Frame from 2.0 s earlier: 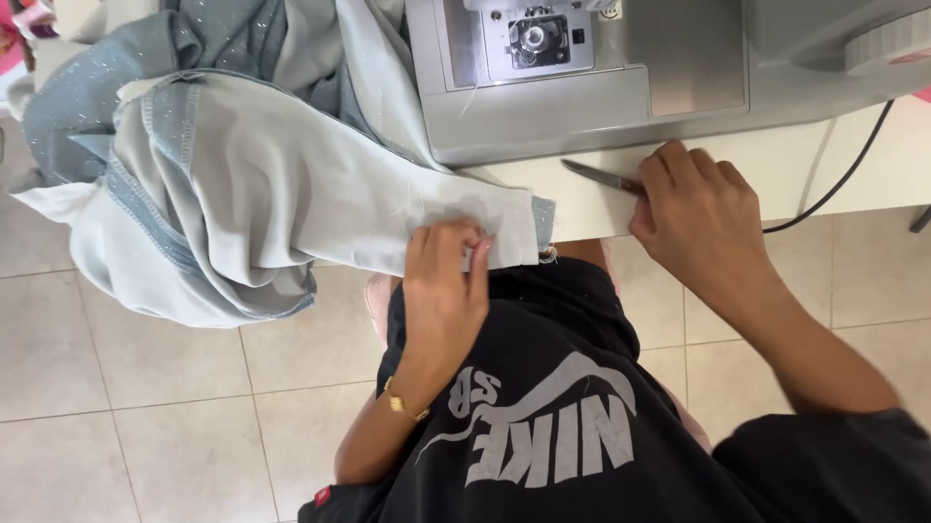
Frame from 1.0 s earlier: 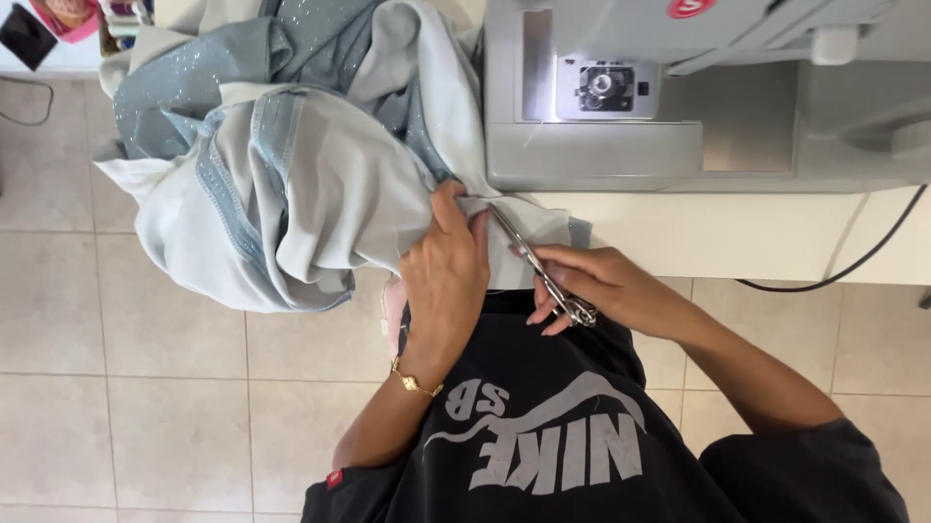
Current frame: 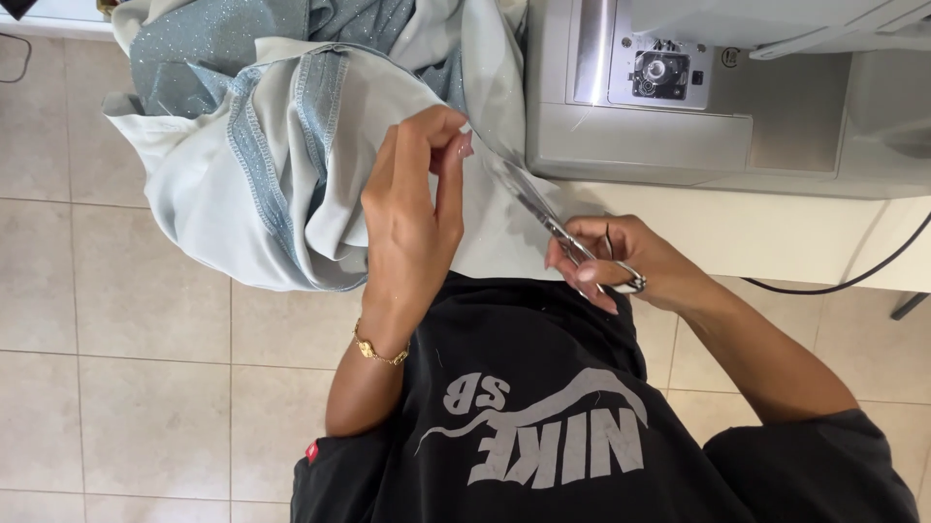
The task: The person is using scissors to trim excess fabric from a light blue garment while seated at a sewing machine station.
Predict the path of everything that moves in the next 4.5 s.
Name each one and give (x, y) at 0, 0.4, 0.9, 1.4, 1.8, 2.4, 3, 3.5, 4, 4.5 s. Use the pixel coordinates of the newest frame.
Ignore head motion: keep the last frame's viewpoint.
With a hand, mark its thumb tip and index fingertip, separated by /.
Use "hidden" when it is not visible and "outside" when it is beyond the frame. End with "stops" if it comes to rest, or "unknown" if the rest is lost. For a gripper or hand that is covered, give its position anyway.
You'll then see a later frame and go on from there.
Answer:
metal scissors: (564, 237) (554, 232) (558, 235) (561, 235) (551, 230) (568, 248) (564, 239) (549, 233) (602, 274) (533, 221)
left hand: (454, 136)/(462, 124) (457, 150)/(465, 136) (462, 184)/(451, 156) (482, 162)/(478, 173) (471, 173)/(471, 182) (471, 184)/(475, 190) (485, 155)/(489, 164) (484, 155)/(487, 164) (488, 201)/(482, 186) (428, 223)/(430, 214)
right hand: (569, 278)/(557, 266) (554, 265)/(544, 257) (555, 273)/(554, 266) (556, 272)/(555, 264) (545, 275)/(546, 261) (561, 300)/(567, 276) (560, 288)/(560, 274) (542, 274)/(542, 259) (602, 330)/(597, 306) (519, 250)/(537, 223)

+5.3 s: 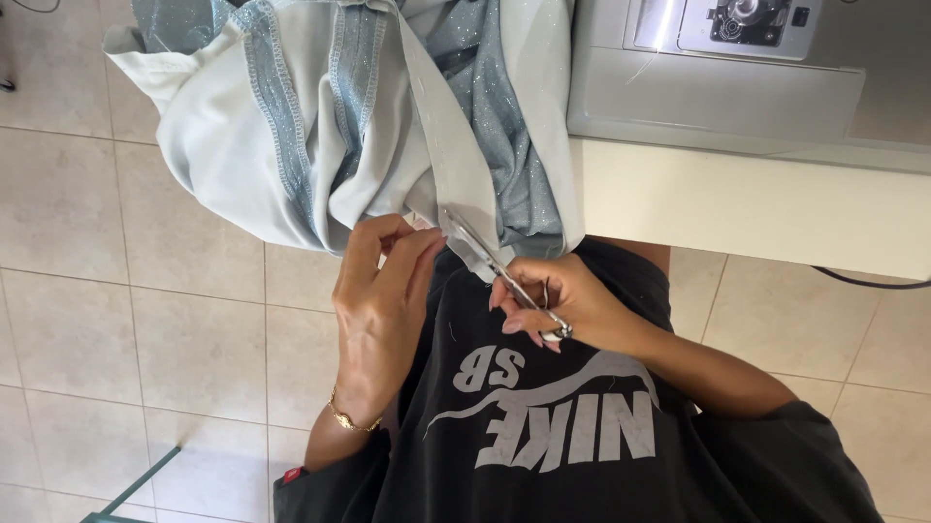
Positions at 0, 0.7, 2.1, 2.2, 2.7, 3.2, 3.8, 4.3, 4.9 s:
metal scissors: (506, 279) (510, 292) (735, 227) (770, 245) (604, 264) (627, 249) (615, 234) (605, 238) (587, 220)
light blue sparkly garment: (356, 116) (354, 126) (373, 107) (379, 102) (366, 102) (356, 96) stops
loose white thread: hidden hidden (529, 200) (497, 198) (486, 198) (544, 189) (526, 205) (490, 165) (445, 115)
left hand: (431, 237)/(434, 242) (440, 256)/(444, 253) (557, 199)/(554, 218) (523, 197)/(520, 217) (443, 186)/(479, 227) (570, 202)/(542, 192) (549, 207)/(527, 228) (478, 126)/(457, 130) (460, 112)/(452, 134)
right hand: (499, 332)/(495, 306) (508, 345)/(505, 325) (672, 222)/(714, 219) (687, 236)/(739, 231) (592, 316)/(585, 295) (618, 300)/(609, 279) (599, 285)/(603, 262) (588, 302)/(589, 272) (564, 273)/(568, 250)

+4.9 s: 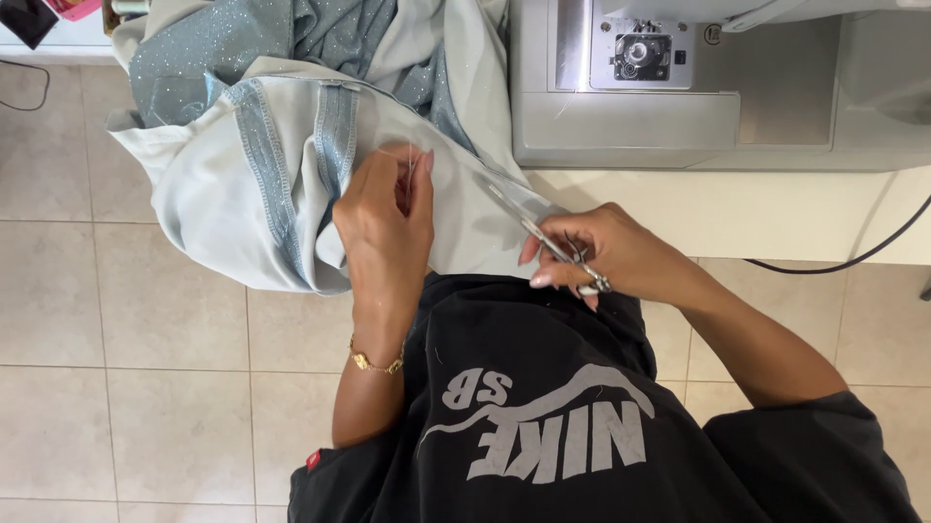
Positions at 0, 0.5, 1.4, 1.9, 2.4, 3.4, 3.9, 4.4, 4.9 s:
metal scissors: (544, 238) (510, 213) (634, 230) hidden hidden (629, 230) (850, 202) (831, 235) (528, 266)
light blue sparkly garment: (332, 150) (333, 149) (338, 104) (338, 104) (338, 104) (343, 123) (349, 104) (355, 119) (344, 118)
loose white thread: (410, 160) (412, 183) hidden hidden hidden hidden hidden hidden hidden
left hand: (423, 156)/(418, 175) (428, 186)/(431, 188) outside outside unknown
right hand: (530, 287)/(532, 268) (499, 264)/(503, 245) (617, 279)/(609, 251) unknown

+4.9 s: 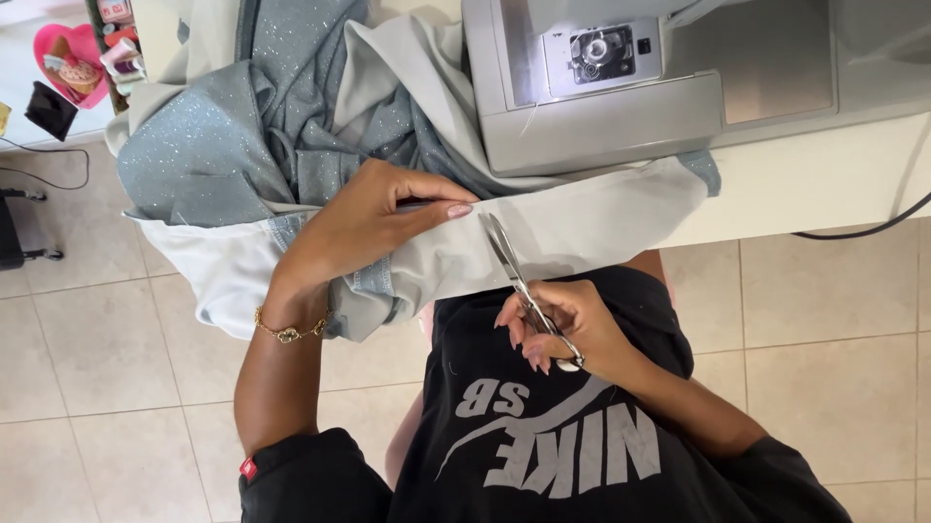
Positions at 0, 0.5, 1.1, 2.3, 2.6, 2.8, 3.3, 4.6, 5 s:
metal scissors: (524, 291) (527, 290) (526, 288) (567, 284) (540, 301) (549, 290) (843, 247) (677, 283) (673, 286)
light blue sparkly garment: (327, 174) (331, 177) (333, 176) (330, 177) (328, 174) (328, 173) (338, 190) (365, 207) (361, 208)
left hand: (463, 208)/(485, 214) (465, 219)/(487, 214) (473, 228)/(493, 218) (484, 231)/(511, 227) (490, 230)/(516, 225) (484, 235)/(514, 232) (567, 244)/(543, 203) (664, 212)/(676, 187) (668, 213)/(675, 215)
right hand: (515, 354)/(505, 324) (515, 345)/(506, 320) (505, 337)/(510, 318) (551, 334)/(540, 319) (531, 351)/(526, 336) (542, 337)/(533, 323) (738, 243)/(774, 232) (655, 328)/(646, 301) (642, 324)/(644, 301)

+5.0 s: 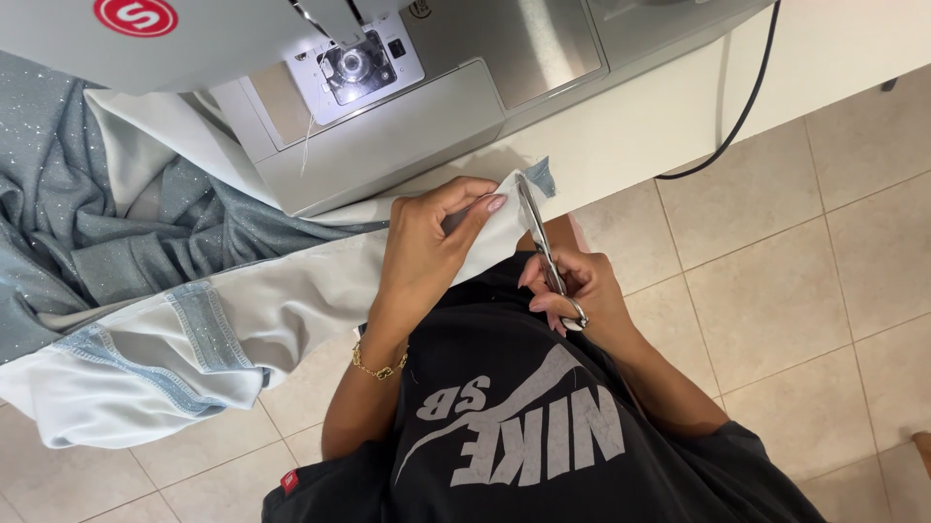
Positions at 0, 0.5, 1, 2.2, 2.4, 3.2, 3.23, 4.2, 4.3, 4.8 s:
metal scissors: (547, 257) (604, 200) (610, 199) (653, 276) (692, 158) (648, 164) (650, 159) (665, 198) (674, 201) (554, 295)
light blue sparkly garment: (189, 273) (192, 279) (187, 277) (194, 283) (198, 279) (177, 276) (175, 277) (217, 277) (227, 276) (228, 272)
left hand: (497, 198)/(508, 196) (512, 198)/(533, 194) (517, 210)/(526, 209) (507, 215)/(480, 170) (499, 197)/(497, 180) (365, 308)/(347, 285) (336, 322)/(312, 296) (513, 261)/(530, 245) (495, 238)/(521, 233) (495, 234)/(506, 218)
right hand: (526, 304)/(526, 279) (563, 187)/(576, 186) (543, 208)/(580, 205) (588, 204)/(620, 232) (613, 171)/(665, 160) (544, 196)/(610, 192) (545, 190)/(611, 189) (575, 214)/(628, 225) (584, 212)/(634, 228) (545, 370)/(522, 301)

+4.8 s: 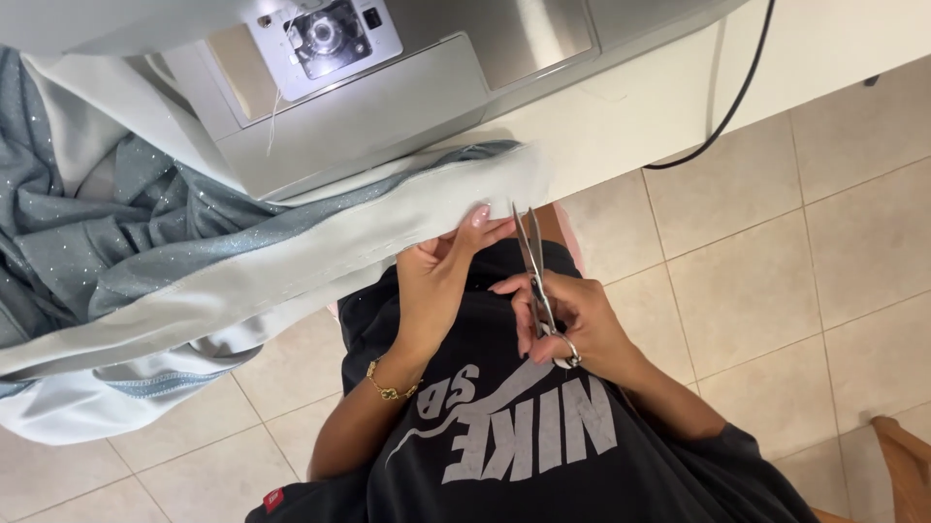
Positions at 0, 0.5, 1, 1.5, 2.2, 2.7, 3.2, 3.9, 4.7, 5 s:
metal scissors: (537, 286) (536, 290) (522, 293) (519, 294) (590, 285) (565, 224) (569, 242) (862, 145) (754, 92) (688, 234)
light blue sparkly garment: (189, 259) (182, 260) (179, 262) (177, 262) (174, 258) (163, 258) (158, 253) (174, 253) (168, 259) (142, 255)
left hand: (477, 221)/(489, 205) (492, 223)/(498, 212) (483, 224)/(501, 215) (482, 226)/(508, 219) (481, 236)/(508, 231) (470, 241)/(493, 229) (348, 259)/(378, 233) (313, 256)/(333, 259) (326, 262)/(347, 260) (304, 281)/(315, 348)
right hand: (526, 363)/(504, 291) (531, 366)/(504, 301) (520, 365)/(493, 310) (518, 359)/(491, 307) (521, 257)/(549, 260) (484, 239)/(532, 249) (512, 226)/(547, 248) (844, 63)/(853, 105) (708, 85)/(732, 104) (660, 219)/(638, 202)

